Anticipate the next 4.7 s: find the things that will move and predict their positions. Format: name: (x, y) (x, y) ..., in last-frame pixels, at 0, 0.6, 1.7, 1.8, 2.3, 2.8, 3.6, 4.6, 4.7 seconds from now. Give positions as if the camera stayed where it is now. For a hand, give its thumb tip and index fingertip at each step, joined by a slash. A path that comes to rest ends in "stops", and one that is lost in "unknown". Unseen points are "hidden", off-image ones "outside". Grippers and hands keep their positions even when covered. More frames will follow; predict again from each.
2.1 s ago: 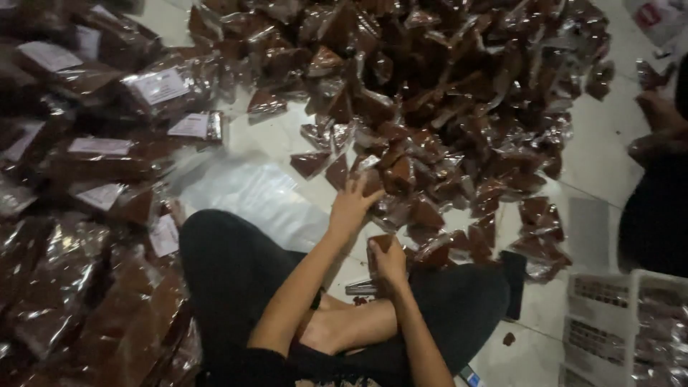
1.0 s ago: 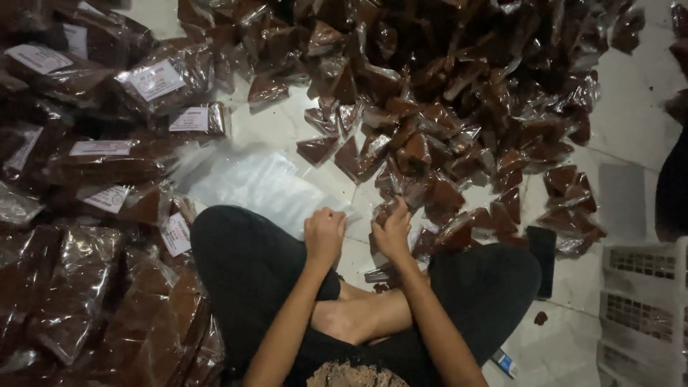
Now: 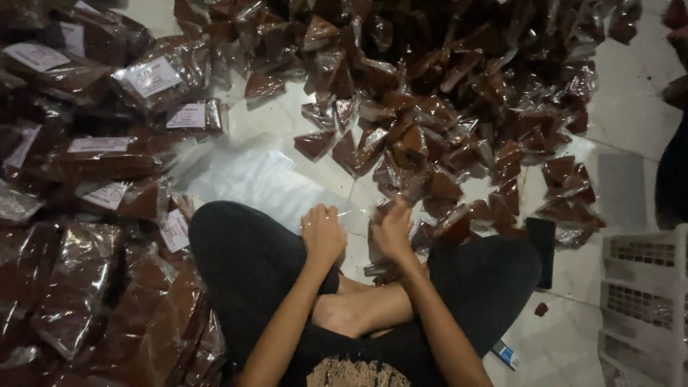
clear plastic bag: (282, 191) (286, 198) (273, 192) (273, 192) (275, 196) (278, 197) (321, 200) stops
wrapped brown triangular cake: (382, 214) (351, 212) (381, 211) (372, 213) (358, 229) (340, 215) (325, 199) stops
wrapped brown triangular cake: hidden (401, 186) (421, 209) (387, 210) (371, 227) (347, 216) (346, 201) stops
wrapped brown triangular cake: hidden hidden hidden hidden hidden hidden (429, 198) (376, 226) (373, 229)
left hand: (342, 228)/(335, 216) (351, 245)/(347, 243) (371, 228)/(362, 213) (367, 231)/(360, 213) (351, 224)/(345, 200) (354, 233)/(337, 198) (395, 175)/(394, 172) (364, 241)/(353, 222) (382, 248)/(366, 221)
right hand: (375, 228)/(395, 194) (356, 225)/(363, 212) (422, 221)/(421, 201) (377, 228)/(381, 208) (365, 249)/(371, 221) (356, 233)/(354, 203) (417, 205)/(436, 184) (373, 236)/(385, 199) (388, 215)/(379, 194)

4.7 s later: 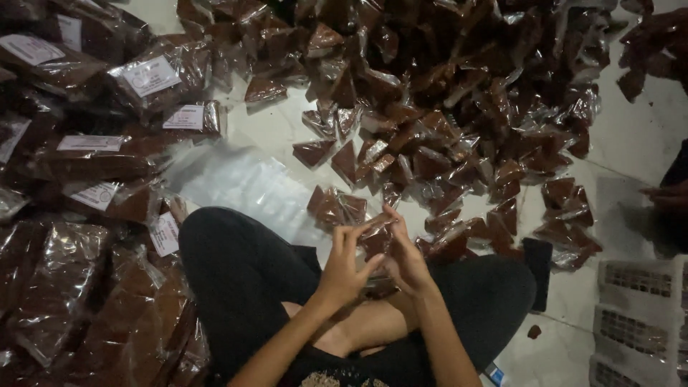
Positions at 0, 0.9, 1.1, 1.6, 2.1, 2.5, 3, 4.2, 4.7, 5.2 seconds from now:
clear plastic bag: (325, 209) (325, 209) (325, 209) (326, 203) (339, 215) (332, 209) (329, 204) (325, 209) stops
wrapped brown triangular cake: (327, 205) (327, 205) (327, 205) (318, 194) (326, 206) (318, 198) (314, 194) stops
wrapped brown triangular cake: (349, 207) (349, 207) (349, 207) (345, 203) (347, 216) (340, 205) (339, 201) stops
wrapped brown triangular cake: (375, 236) (398, 264) (386, 239) (389, 235) (371, 243) (352, 225) hidden (340, 228) stops
wrapped brown triangular cake: hidden (413, 229) (405, 233) hidden hidden hidden hidden (378, 259) (375, 281) (373, 282)
left hand: (383, 256)/(368, 228) (384, 285)/(389, 283) (397, 257)/(380, 238) (343, 234)/(351, 202) (358, 248)/(356, 245) (361, 251)/(358, 248) (369, 241)/(360, 231) (377, 246)/(375, 242) (368, 284)/(367, 277) (361, 279)/(364, 279)
right hand: (391, 224)/(382, 201) (454, 224)/(423, 203) (388, 261)/(404, 209) (381, 248)/(395, 211) (367, 237)/(364, 229) (359, 231)/(357, 218) (389, 211)/(391, 214) (364, 267)/(372, 243) (377, 258)/(385, 249) (379, 269)/(382, 255)

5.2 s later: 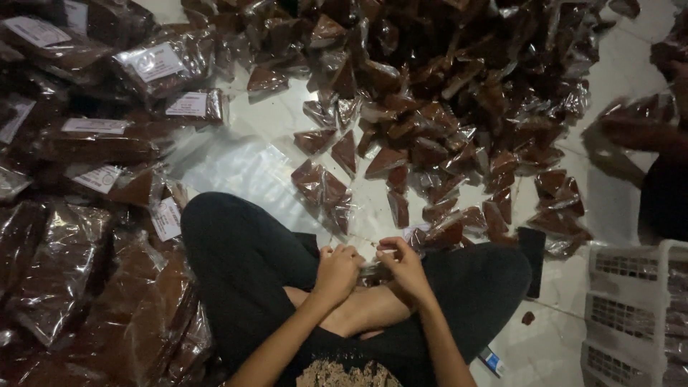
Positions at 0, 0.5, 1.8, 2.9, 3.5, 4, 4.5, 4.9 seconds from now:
small pink and metal stapler: hidden hidden (389, 232) (423, 218) (436, 213) stops
wrapped brown triangular cake: (371, 269) (368, 274) (363, 266) (358, 238) (360, 227) (364, 221) (374, 246) (356, 217)
wrapped brown triangular cake: (398, 207) (398, 207) (398, 207) hidden (398, 214) (374, 218) (382, 242) (364, 218)
left hand: (359, 266)/(361, 266) (367, 266)/(365, 261) (365, 257)/(359, 256) (355, 229)/(353, 211) (352, 239)/(360, 222) (369, 238)/(369, 244) (357, 228)/(348, 195) (363, 243)/(367, 220)
right hand: (377, 255)/(380, 242) (376, 255)/(377, 251) (381, 223)/(369, 244) (388, 214)/(391, 198) (386, 221)/(391, 200) (369, 229)/(370, 206) (364, 254)/(365, 235) (374, 230)/(386, 199)

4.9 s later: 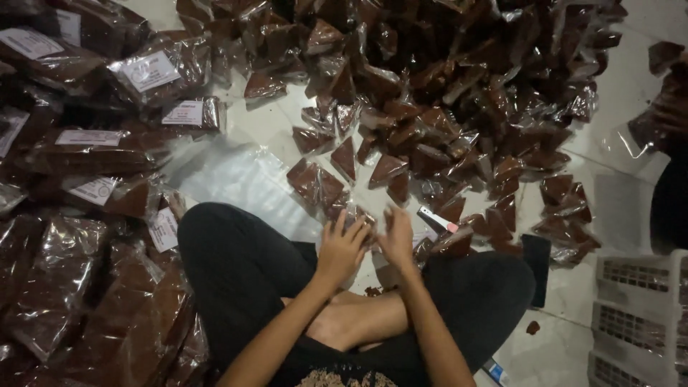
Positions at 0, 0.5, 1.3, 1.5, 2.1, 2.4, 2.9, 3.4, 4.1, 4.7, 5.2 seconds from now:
clear plastic bag: (326, 199) (320, 190) (321, 184) (323, 194) (322, 202) (323, 203) stops
wrapped brown triangular cake: (304, 178) (298, 169) (303, 158) (300, 171) hidden hidden hidden hidden hidden hidden hidden
wrapped brown triangular cake: (329, 187) (321, 177) (324, 164) hidden hidden hidden hidden hidden hidden hidden hidden
wrapped brown triangular cake: (358, 223) (351, 217) (331, 195) (337, 208) hidden hidden hidden hidden hidden hidden hidden
left hand: (365, 248)/(368, 225) (351, 240)/(345, 204) (337, 223)/(339, 216) (351, 248)/(351, 232) (355, 207)/(339, 184) (354, 208)/(339, 186) (349, 211)/(336, 187) (351, 213)/(336, 192) stops
right hand: (376, 236)/(387, 204) (366, 227)/(366, 223) (349, 222)/(362, 209) (374, 221)/(379, 218) (355, 233)/(358, 221) (357, 247)/(359, 246) (363, 247)/(357, 243) (361, 249)/(362, 240) (348, 228)/(356, 229) (356, 233)/(354, 237) (345, 231)/(353, 226)

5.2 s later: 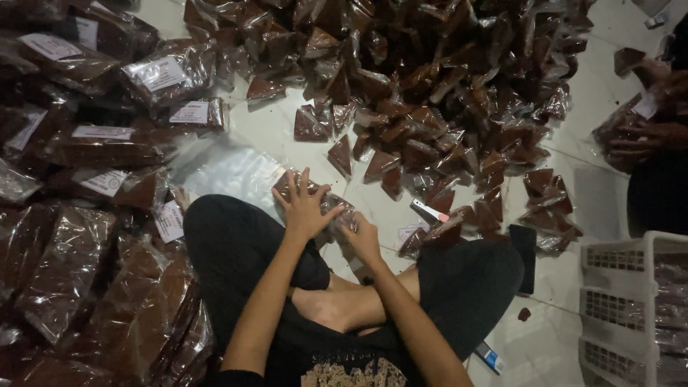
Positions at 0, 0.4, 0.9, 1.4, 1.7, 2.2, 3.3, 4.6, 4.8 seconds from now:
clear plastic bag: (317, 202) (316, 200) (318, 206) (316, 204) (315, 204) (315, 200) (299, 192) stops
white paper label: hidden hidden hidden hidden (407, 232) hidden (358, 246) (361, 241) (349, 226)
wrapped brown triangular cake: hidden (289, 186) hidden hidden hidden hidden (275, 176) stops
left hand: (343, 210)/(326, 192) (360, 236)/(342, 229) (352, 212)/(343, 200) (351, 219)/(341, 198) (350, 218)/(341, 198) (351, 216)/(341, 194) (338, 241)/(335, 237) (344, 238)/(342, 224) (349, 237)/(345, 235)
right hand: (338, 226)/(347, 221) (349, 232)/(354, 228) (347, 238)/(349, 230) (412, 233)/(413, 222) (434, 180)/(449, 175) (416, 220)/(417, 219) (371, 247)/(372, 247) (377, 243)/(376, 240) (358, 237)/(358, 233)

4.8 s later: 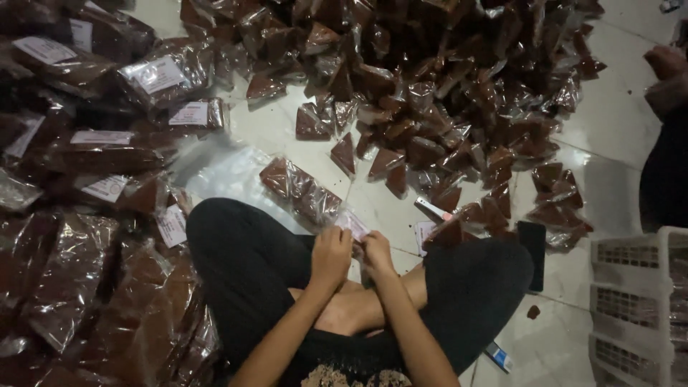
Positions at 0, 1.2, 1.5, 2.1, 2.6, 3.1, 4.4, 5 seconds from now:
clear plastic bag: (303, 195) (292, 196) (292, 196) (301, 184) (305, 187) (328, 214) (379, 262) (383, 272)
white paper label: (351, 226) (304, 206) (304, 206) (316, 189) (320, 194) (341, 215) hidden hidden
wrapped brown triangular cake: (277, 176) (270, 173) (270, 173) (274, 163) (273, 169) (294, 203) hidden hidden
wrapped brown triangular cake: (343, 155) (348, 148) (348, 203) (346, 236) (343, 214) hidden hidden hidden
wrapped brown triangular cake: (384, 162) (382, 162) (355, 181) (353, 238) hidden hidden hidden hidden
left hand: (351, 237)/(347, 235) (353, 170)/(340, 146) (366, 238)/(341, 194) (340, 232)/(337, 233) (347, 232)/(344, 231) (367, 265)/(367, 240) (380, 255)/(380, 250) (385, 247)/(376, 237)
right hand: (361, 235)/(361, 232) (374, 173)/(383, 154) (341, 193)/(351, 164) (345, 250)/(340, 227) (355, 222)/(352, 218) (392, 215)/(373, 216) (397, 244)/(404, 240) (387, 250)/(377, 264)

